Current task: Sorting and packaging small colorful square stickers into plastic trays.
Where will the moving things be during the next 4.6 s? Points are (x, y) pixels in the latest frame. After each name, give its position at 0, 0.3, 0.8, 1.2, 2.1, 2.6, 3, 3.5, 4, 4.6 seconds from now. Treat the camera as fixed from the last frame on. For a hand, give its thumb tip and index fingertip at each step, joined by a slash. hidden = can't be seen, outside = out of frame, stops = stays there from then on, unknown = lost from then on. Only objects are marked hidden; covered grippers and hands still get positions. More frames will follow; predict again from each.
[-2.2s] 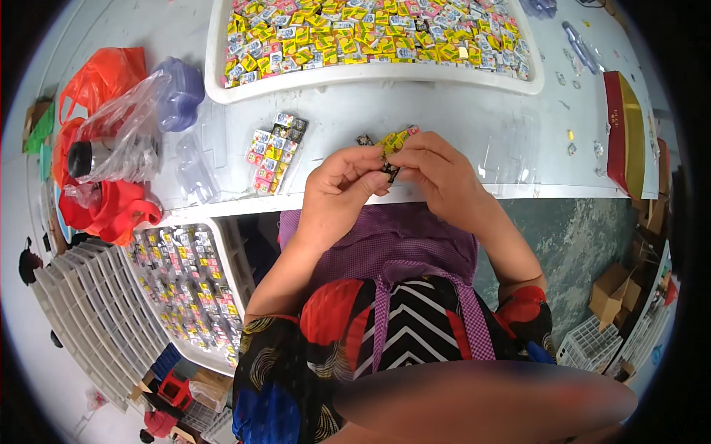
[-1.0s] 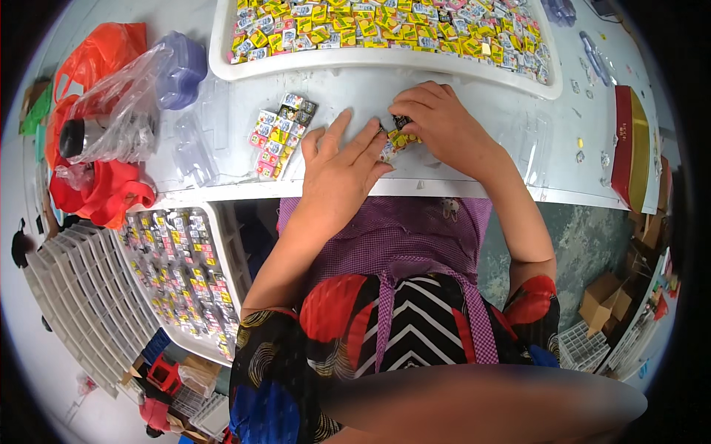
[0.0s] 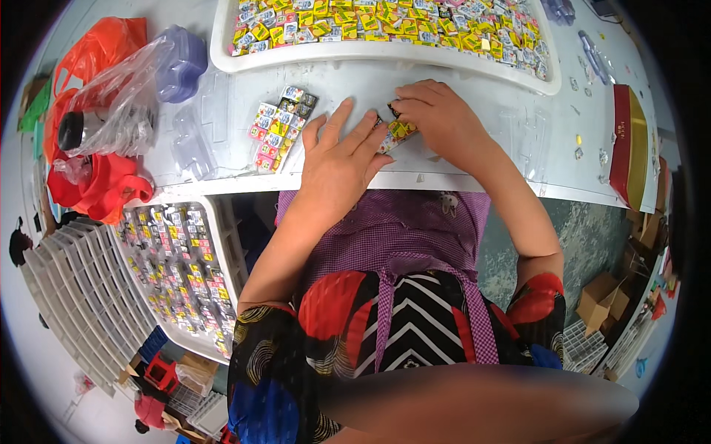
clear plastic tray filled with colorful squares: (397, 130) (400, 130) (397, 130) (398, 129) (399, 126) (396, 128) (396, 131) (384, 134) (388, 131) (263, 123)
black square sticker: (394, 110) (394, 108) (393, 109) (394, 110) (394, 110) (394, 110) hidden hidden hidden (253, 108)
white square sticker: hidden hidden hidden hidden hidden hidden (377, 119) hidden hidden (250, 120)
left hand: (385, 161)/(380, 129) (399, 155)/(392, 125) (391, 154)/(388, 123) (362, 141)/(368, 119) (374, 146)/(376, 120) (378, 149)/(375, 126) (378, 148)/(374, 128) (370, 141)/(370, 119) (372, 118)/(365, 115) (232, 120)/(229, 117)
right hand: (414, 123)/(397, 106) (416, 120)/(400, 109) (423, 130)/(397, 108) (437, 93)/(426, 75) (469, 17)/(466, 14) (398, 104)/(393, 97) (390, 114)/(387, 111) (395, 140)/(379, 109) (400, 155)/(392, 88) (476, 173)/(474, 141)

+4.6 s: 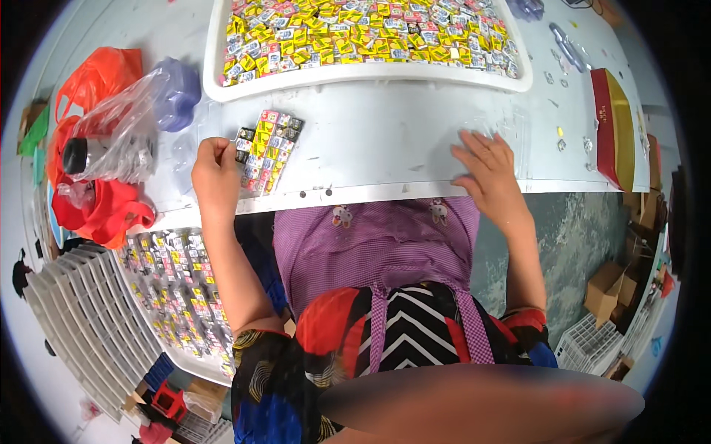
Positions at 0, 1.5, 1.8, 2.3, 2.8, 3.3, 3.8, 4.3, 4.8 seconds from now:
heap of colorful square stickers: (372, 31) (372, 31) (348, 2) (328, 56) (334, 32) (341, 29) (351, 11) (389, 25) (389, 25)
left hand: (226, 146)/(223, 144) (413, 141)/(421, 133) outside outside outside outside outside (354, 22)/(364, 9) (300, 26)/(300, 13)
right hand: (462, 178)/(455, 147) (421, 14)/outside outside outside outside outside outside (444, 27)/(433, 21) (451, 126)/(443, 116)

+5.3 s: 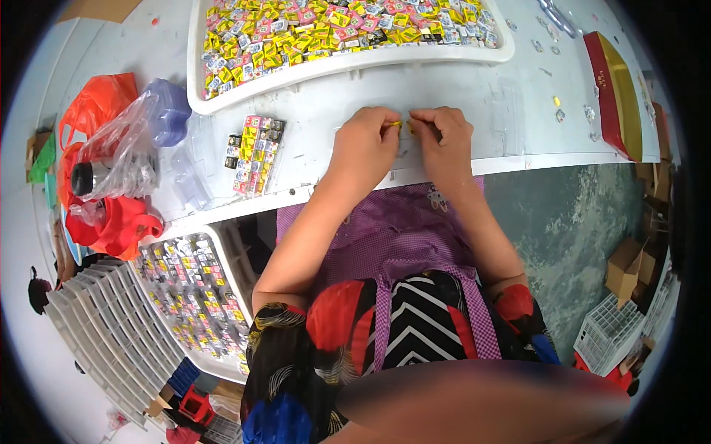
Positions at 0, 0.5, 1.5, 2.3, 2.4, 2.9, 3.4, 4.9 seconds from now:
clear plastic tray: (397, 139) (400, 134) (372, 137) stops
yellow square sticker: (396, 123) (402, 136) stops
black square sticker: hidden hidden (370, 128) (356, 128) stops
black square sticker: hidden hidden (414, 115) (383, 138) stops
pink square sticker: hidden hidden hidden hidden hidden (423, 43) (364, 131) (377, 149)
pink square sticker: hidden hidden hidden hidden hidden hidden (387, 10) (366, 153)
left hand: (393, 130)/(391, 120) (394, 128)/(391, 118) (365, 134)/(366, 124) (363, 110)/(365, 93) (365, 61)/(368, 47) (385, 29)/(379, 27) (390, 21)/(384, 19) (361, 147)/(362, 147)
right hand: (416, 124)/(413, 117) (427, 112)/(427, 99) (422, 110)/(412, 100) (436, 44)/(433, 26) (430, 16)/outside (429, 54)/(419, 35) (376, 149)/(368, 139) (458, 33)/(458, 24)

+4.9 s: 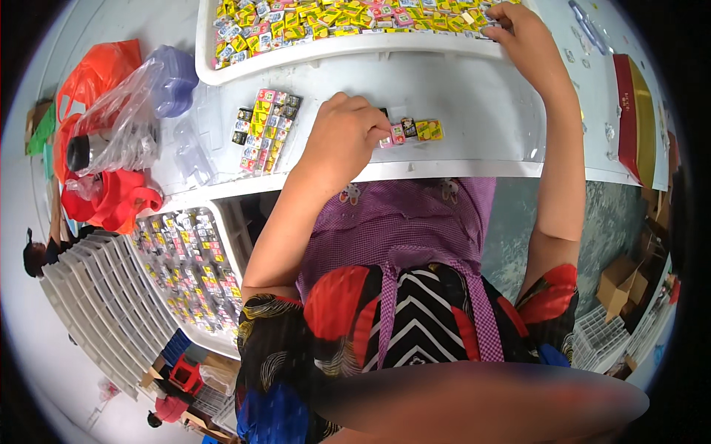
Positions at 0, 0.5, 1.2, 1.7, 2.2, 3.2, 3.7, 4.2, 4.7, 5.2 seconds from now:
clear plastic tray: (400, 129) (400, 129) (400, 129) (378, 146) (389, 143) (388, 142) (387, 141) (385, 142) (387, 143) (391, 142)
white square sticker: hidden hidden (498, 46) (438, 97) (383, 149) (376, 143) (379, 143) (382, 144) (385, 146) (387, 147)
left hand: (380, 132)/(381, 132) (374, 116)/(379, 102) (373, 121)/(373, 104) (337, 132)/(337, 117) (367, 169)/(377, 141) (378, 178)/(386, 149) (379, 178)/(387, 151) (378, 178)/(387, 154) (378, 178)/(390, 155) (380, 179)/(391, 158)
right hand: (494, 29)/(495, 20) (491, 32)/(497, 20) (491, 55)/(490, 35) (379, 140)/(359, 137) (410, 150)/(391, 135) (400, 164)/(384, 126) (401, 149)/(387, 132) (400, 143)/(394, 136) (402, 142)/(397, 138) (407, 150)/(397, 141)

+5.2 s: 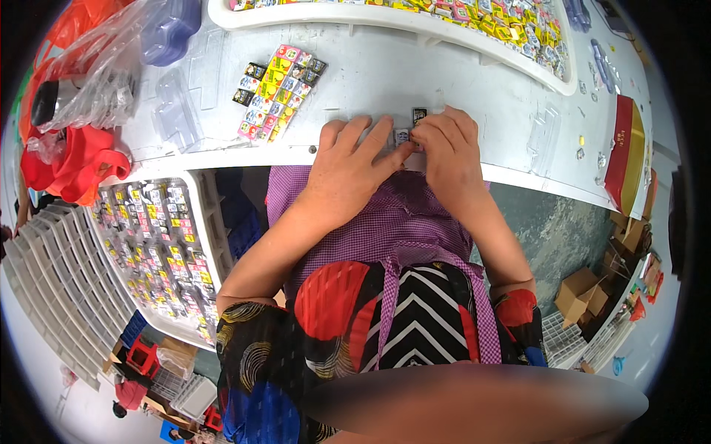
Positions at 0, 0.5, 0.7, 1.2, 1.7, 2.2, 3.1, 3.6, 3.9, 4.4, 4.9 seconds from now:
clear plastic tray: (413, 132) (414, 133) (414, 133) (415, 133) (414, 133) (416, 133) (419, 125) (415, 127) (409, 129) (403, 129) (428, 130)
left hand: (388, 168)/(405, 148) (386, 167)/(406, 150) (386, 166)/(406, 149) (386, 165)/(407, 149) (386, 165)/(407, 150) (397, 166)/(413, 145) (395, 167)/(409, 135) (383, 163)/(398, 129) (378, 164)/(391, 133) (375, 164)/(392, 133) (368, 149)/(383, 125)
right hand: (422, 143)/(416, 132) (421, 143)/(418, 132) (422, 142)/(421, 134) (424, 132)/(420, 126) (424, 131)/(420, 118) (429, 138)/(417, 118) (443, 140)/(423, 110) (428, 157)/(421, 126) (413, 161)/(411, 125) (403, 170)/(409, 124) (540, 61)/(544, 37)

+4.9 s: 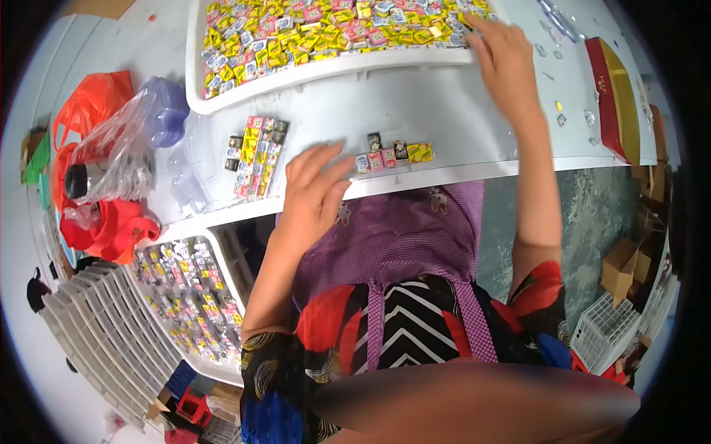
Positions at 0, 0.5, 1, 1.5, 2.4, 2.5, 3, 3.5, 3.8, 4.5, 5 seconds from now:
white square sticker: hidden (447, 58) (382, 136) stops
white square sticker: hidden hidden hidden hidden hidden hidden hidden hidden (426, 66) (391, 138) (397, 137)
left hand: (344, 184)/(350, 160) (368, 180)/(372, 151) (374, 184)/(371, 150) (374, 186)/(372, 153) (382, 191)/(384, 145) (382, 190)/(385, 145) (380, 189)/(378, 136) (378, 187)/(383, 142) (383, 188)/(385, 149) (384, 187)/(385, 146) (336, 139)/(328, 95)
right hand: (471, 44)/(465, 18) (447, 72)/(440, 56) (382, 135)/(384, 129) (398, 168)/(389, 147) (470, 79)/(468, 57) (474, 31)/(471, 15) (437, 3)/outside (435, 5)/outside (431, 68)/(428, 55) (402, 141)/(390, 130) (467, 19)/(475, 21)

